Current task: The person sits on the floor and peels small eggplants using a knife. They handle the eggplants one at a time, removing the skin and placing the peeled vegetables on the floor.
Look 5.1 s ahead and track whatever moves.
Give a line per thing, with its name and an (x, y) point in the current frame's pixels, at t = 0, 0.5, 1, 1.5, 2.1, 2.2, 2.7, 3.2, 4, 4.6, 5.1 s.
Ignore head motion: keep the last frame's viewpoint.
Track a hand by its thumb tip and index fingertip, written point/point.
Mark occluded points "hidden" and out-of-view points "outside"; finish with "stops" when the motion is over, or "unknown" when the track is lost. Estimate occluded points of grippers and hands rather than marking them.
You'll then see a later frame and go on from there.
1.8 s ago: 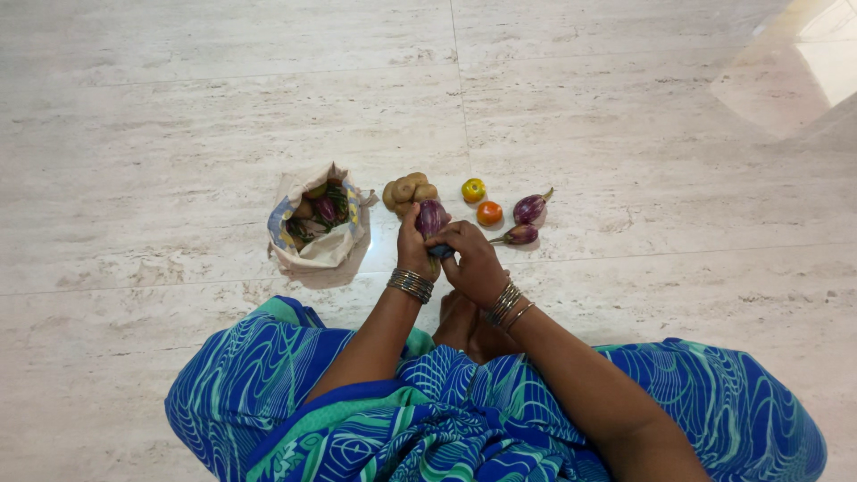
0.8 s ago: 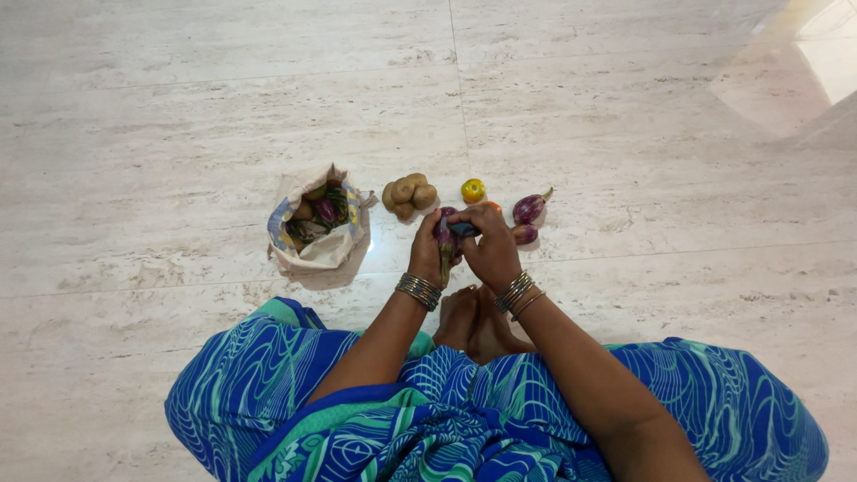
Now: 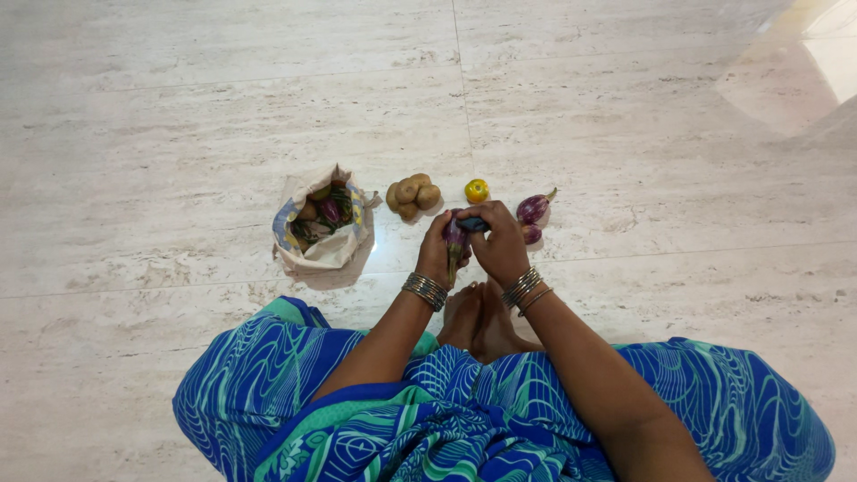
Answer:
purple striped eggplant: (455, 236) (452, 231) (460, 240) (458, 241) (468, 242) (467, 241) (449, 229) (460, 236) (443, 224) (464, 236) (437, 223)
small dark blue cloth wad: (473, 224) (467, 231) (476, 221) (474, 227) (486, 218) (485, 219) (460, 242) (478, 223) (452, 247) (486, 216) (446, 251)
left hand: (445, 211)/(463, 220) (440, 211)/(457, 219) (454, 215)/(468, 228) (450, 216)/(466, 226) (460, 219)/(474, 231) (459, 218)/(473, 230) (438, 211)/(453, 220) (450, 212)/(466, 226) (428, 207)/(443, 214) (454, 211)/(471, 217) (415, 204)/(438, 206)
right hand: (474, 227)/(463, 213) (467, 232)/(456, 222) (477, 223)/(468, 212) (473, 227)/(465, 217) (487, 220)/(479, 209) (484, 221)/(477, 211) (461, 243)/(451, 231) (479, 226)/(469, 214) (458, 251)/(446, 237) (486, 222)/(478, 207) (452, 254)/(438, 240)

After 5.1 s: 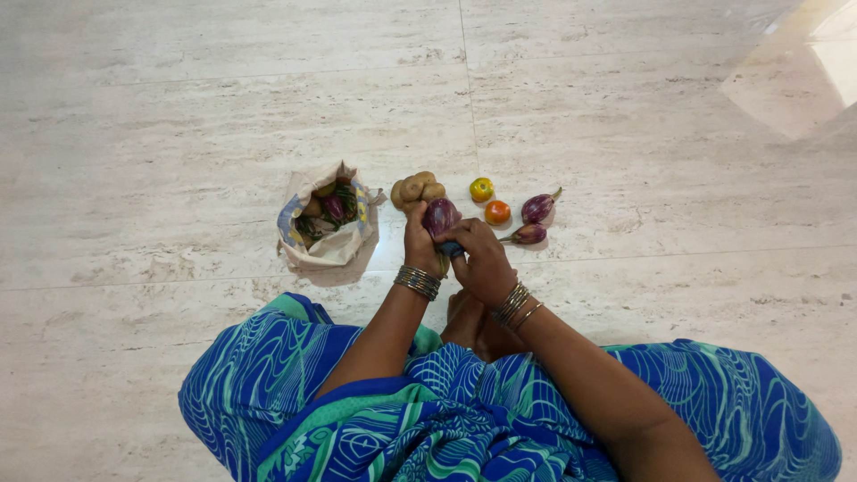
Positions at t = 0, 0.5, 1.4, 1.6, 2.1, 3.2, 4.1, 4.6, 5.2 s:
purple striped eggplant: (441, 220) (460, 228) (437, 218) (447, 217) (471, 228) (469, 224) (471, 232) (450, 219) (458, 226)
small dark blue cloth wad: (450, 248) (483, 218) (449, 248) (458, 236) (493, 208) (498, 201) (489, 209) (464, 224) (481, 211)
left hand: (418, 200)/(442, 203) (449, 205)/(465, 204) (415, 202)/(436, 200) (428, 197)/(442, 199) (453, 207)/(475, 208) (452, 203)/(478, 197) (460, 208)/(476, 210) (436, 200)/(453, 200) (443, 204)/(461, 201)
right hand: (456, 251)/(442, 237) (485, 226)/(474, 209) (454, 254)/(439, 237) (459, 242)/(451, 225) (492, 212)/(485, 199) (493, 205)/(492, 193) (491, 213)/(485, 200) (465, 232)/(460, 215) (475, 219)/(471, 201)

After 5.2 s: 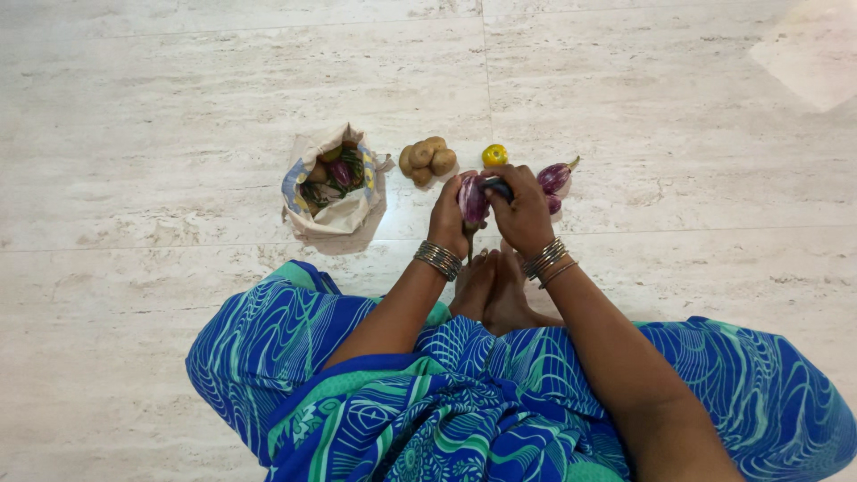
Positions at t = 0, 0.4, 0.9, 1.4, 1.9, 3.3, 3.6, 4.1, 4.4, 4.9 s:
purple striped eggplant: (471, 201) (474, 206) (452, 192) (479, 214) (464, 196) (455, 194) (480, 212) (470, 207) (459, 196) (487, 213)
small dark blue cloth wad: (497, 186) (497, 192) (461, 226) (498, 197) (467, 222) (470, 224) (501, 193) (486, 208) (465, 228) (513, 188)
left hand: (457, 178)/(476, 175) (459, 181)/(479, 180) (432, 174)/(448, 176) (471, 185)/(488, 191) (451, 178)/(464, 183) (437, 178)/(449, 175) (471, 185)/(483, 188) (462, 184)/(473, 184) (440, 179)/(456, 181) (475, 190)/(489, 185)
right hand: (490, 194)/(487, 175) (497, 196)/(486, 181) (474, 231)/(453, 217) (500, 199)/(486, 184) (478, 227)/(463, 209) (478, 229)/(461, 213) (500, 198)/(492, 182) (487, 213)/(480, 197) (472, 232)/(460, 217) (506, 193)/(504, 180)

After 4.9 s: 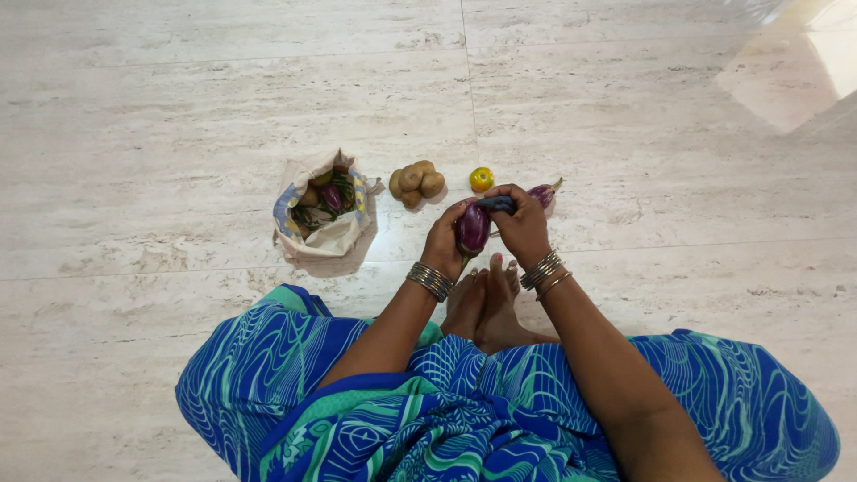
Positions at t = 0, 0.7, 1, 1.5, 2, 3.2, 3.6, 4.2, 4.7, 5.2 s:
purple striped eggplant: (473, 228) (441, 212) (459, 223) (458, 222) (449, 210) (439, 208) (468, 223) (454, 215) (459, 218) (461, 221)
small dark blue cloth wad: (497, 204) (454, 244) (481, 216) (480, 214) (462, 235) (450, 241) (486, 205) (461, 231) (479, 212) (482, 210)
left hand: (461, 206)/(474, 201) (428, 190)/(433, 190) (452, 196)/(459, 196) (441, 196)/(465, 197) (435, 186)/(444, 190) (420, 190)/(434, 189) (457, 198)/(471, 198) (436, 195)/(453, 196) (446, 194)/(462, 196) (453, 195)/(466, 195)
right hand: (490, 208)/(488, 196) (461, 244)/(450, 233) (484, 224)/(473, 208) (482, 222)/(473, 206) (464, 240)/(455, 228) (459, 247)/(441, 230) (486, 212)/(477, 193) (476, 232)/(454, 219) (487, 218)/(470, 202) (486, 214)/(474, 199)

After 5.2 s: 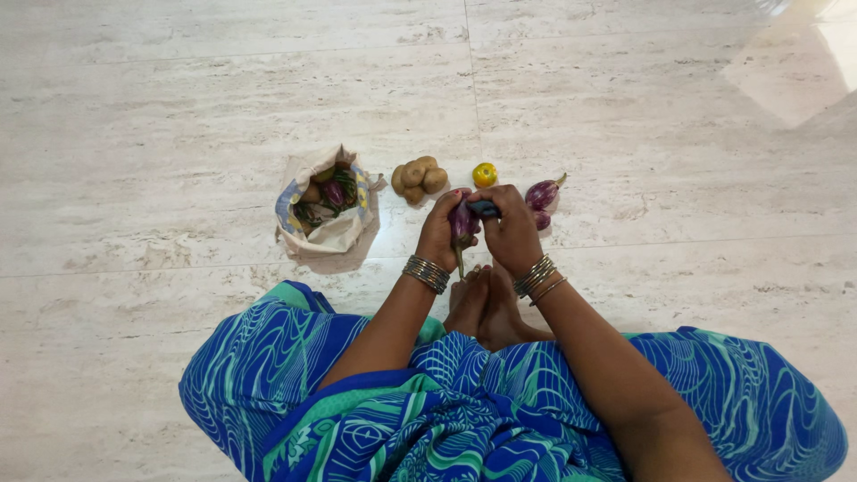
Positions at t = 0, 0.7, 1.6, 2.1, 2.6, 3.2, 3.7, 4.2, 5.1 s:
purple striped eggplant: (462, 220) (450, 208) (452, 208) (457, 210) (468, 222) (452, 207) (472, 225) (446, 207) (457, 215)
small dark blue cloth wad: (483, 209) (462, 228) (457, 230) (470, 224) (496, 203) (464, 229) (499, 200) (456, 236) (467, 225)
left hand: (455, 193)/(468, 194) (435, 186)/(450, 190) (444, 190)/(450, 188) (443, 190)/(456, 185) (455, 197)/(474, 192) (436, 189)/(447, 188) (461, 199)/(480, 193) (428, 191)/(438, 187) (443, 197)/(455, 192)
right hand: (487, 212)/(475, 198) (474, 234)/(453, 220) (471, 236)/(452, 221) (483, 230)/(460, 215) (491, 209)/(489, 192) (478, 234)/(456, 218) (492, 207)/(491, 192) (468, 242)/(448, 226) (481, 234)/(460, 217)

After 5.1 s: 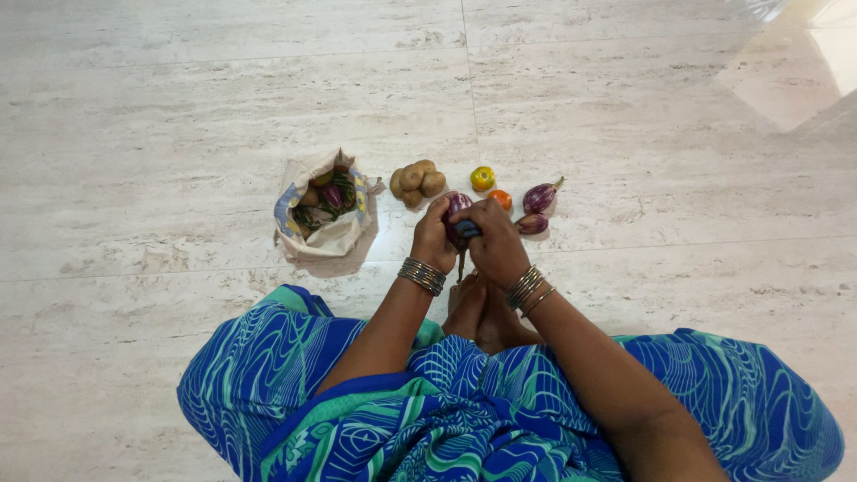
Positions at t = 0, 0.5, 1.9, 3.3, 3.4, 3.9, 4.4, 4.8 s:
purple striped eggplant: (457, 217) (457, 216) (482, 231) (483, 230) (477, 231) (445, 210) (480, 228) (451, 213)
small dark blue cloth wad: (466, 228) (470, 224) (505, 199) (503, 202) (492, 209) (455, 237) (500, 201) (461, 232)
left hand: (442, 199)/(455, 195) (448, 195)/(458, 197) (474, 209)/(487, 202) (471, 209)/(488, 203) (465, 209)/(481, 203) (427, 191)/(440, 189) (470, 205)/(482, 198) (438, 194)/(445, 188)
right hand: (480, 236)/(459, 219) (482, 234)/(462, 214) (502, 206)/(497, 191) (496, 207)/(495, 190) (498, 217)/(485, 197) (468, 240)/(448, 228) (499, 208)/(493, 192) (471, 237)/(454, 222)

